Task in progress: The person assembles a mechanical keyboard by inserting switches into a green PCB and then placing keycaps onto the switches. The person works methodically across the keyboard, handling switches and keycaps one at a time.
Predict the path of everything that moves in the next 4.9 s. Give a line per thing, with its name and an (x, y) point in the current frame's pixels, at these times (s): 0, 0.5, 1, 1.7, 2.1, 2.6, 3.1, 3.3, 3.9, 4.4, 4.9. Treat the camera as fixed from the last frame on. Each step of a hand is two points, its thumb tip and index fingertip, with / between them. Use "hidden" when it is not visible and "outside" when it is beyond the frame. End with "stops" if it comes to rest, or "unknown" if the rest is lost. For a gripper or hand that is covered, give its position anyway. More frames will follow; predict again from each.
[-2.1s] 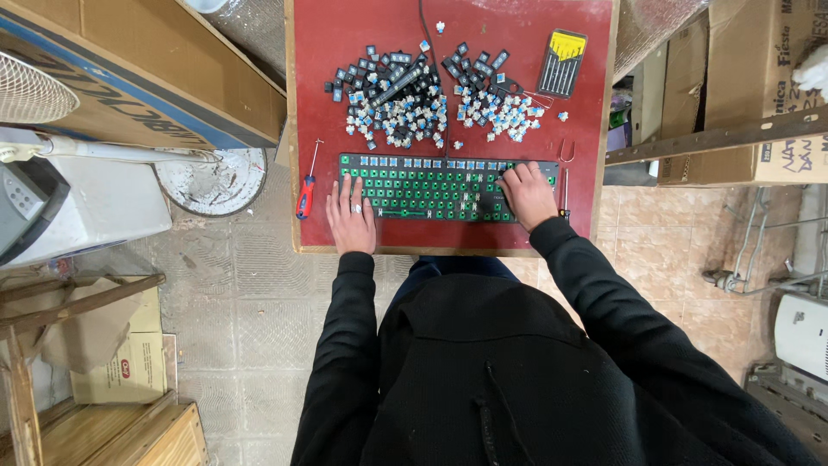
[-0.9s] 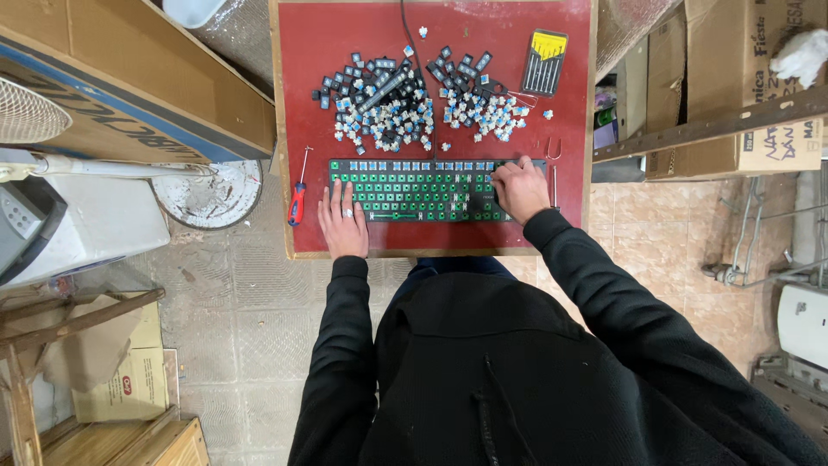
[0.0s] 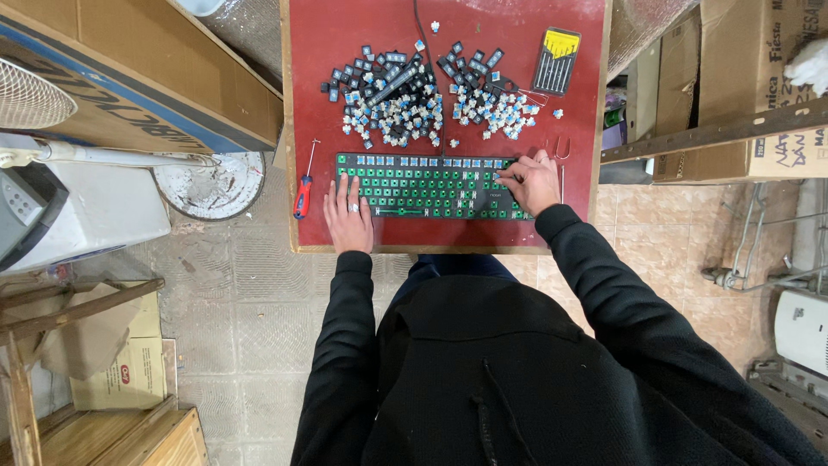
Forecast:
blue and white keyboard switch: hidden hidden hidden hidden hidden hidden hidden (514, 137) (535, 188) (524, 187) (520, 179)
right hand: (496, 181)/(501, 175) (507, 171)/(513, 164) (508, 171)/(514, 168) (511, 171)/(511, 164) (511, 167)/(513, 164) (510, 167)/(512, 167) (522, 147)/(523, 140) (505, 145)/(514, 135) (524, 197)/(535, 183) (514, 193)/(524, 181) (517, 188)/(522, 172)

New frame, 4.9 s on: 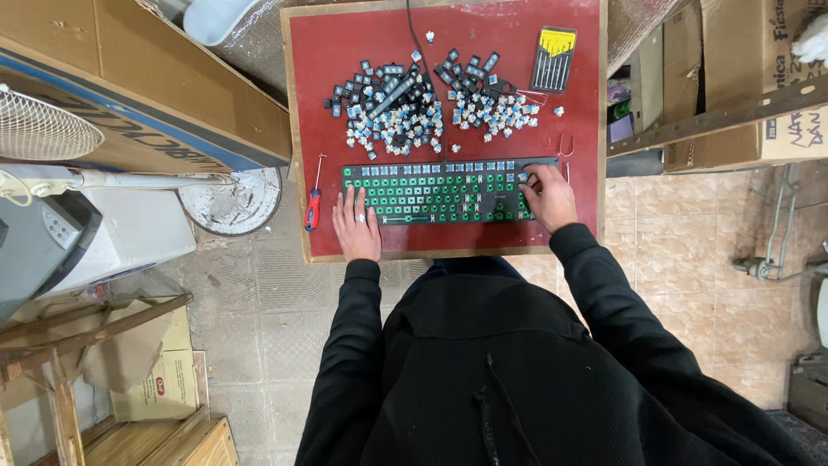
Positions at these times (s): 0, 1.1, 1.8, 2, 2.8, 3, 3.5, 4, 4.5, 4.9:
blue and white keyboard switch: hidden hidden hidden (507, 132) (507, 131) (510, 131) (537, 176) (538, 177) (532, 177) (531, 178)
right hand: (521, 187)/(524, 171) (520, 186)/(525, 176) (521, 184)/(524, 177) (522, 182)/(523, 176) (506, 141)/(510, 128) (505, 133)/(511, 125) (534, 180)/(535, 169) stops

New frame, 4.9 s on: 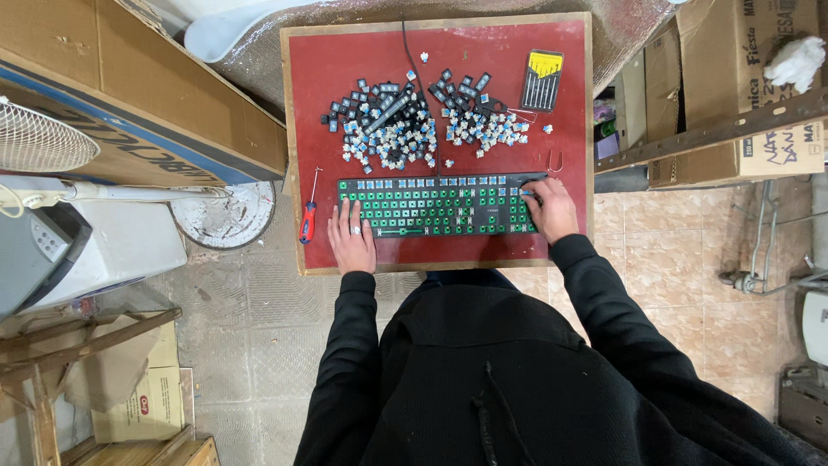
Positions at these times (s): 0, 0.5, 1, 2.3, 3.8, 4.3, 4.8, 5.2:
right hand: (522, 198)/(525, 187) (523, 195)/(524, 188) (523, 188)/(525, 190) (519, 196)/(521, 190) (522, 199)/(524, 195) (520, 197)/(520, 192) (504, 165)/(502, 160) (503, 155)/(512, 147)

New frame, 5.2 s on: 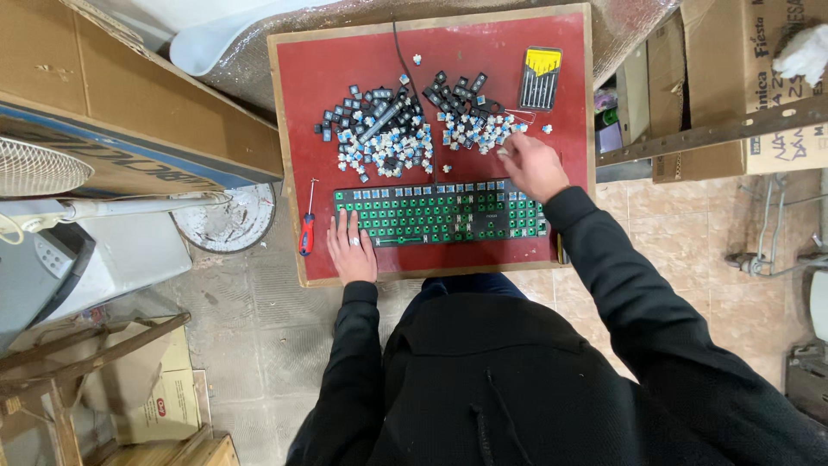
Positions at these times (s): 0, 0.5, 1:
blue and white keyboard switch: (502, 151) (538, 197) (534, 195)
right hand: (502, 160)/(510, 150) (534, 202)/(533, 189) (533, 201)/(535, 192)

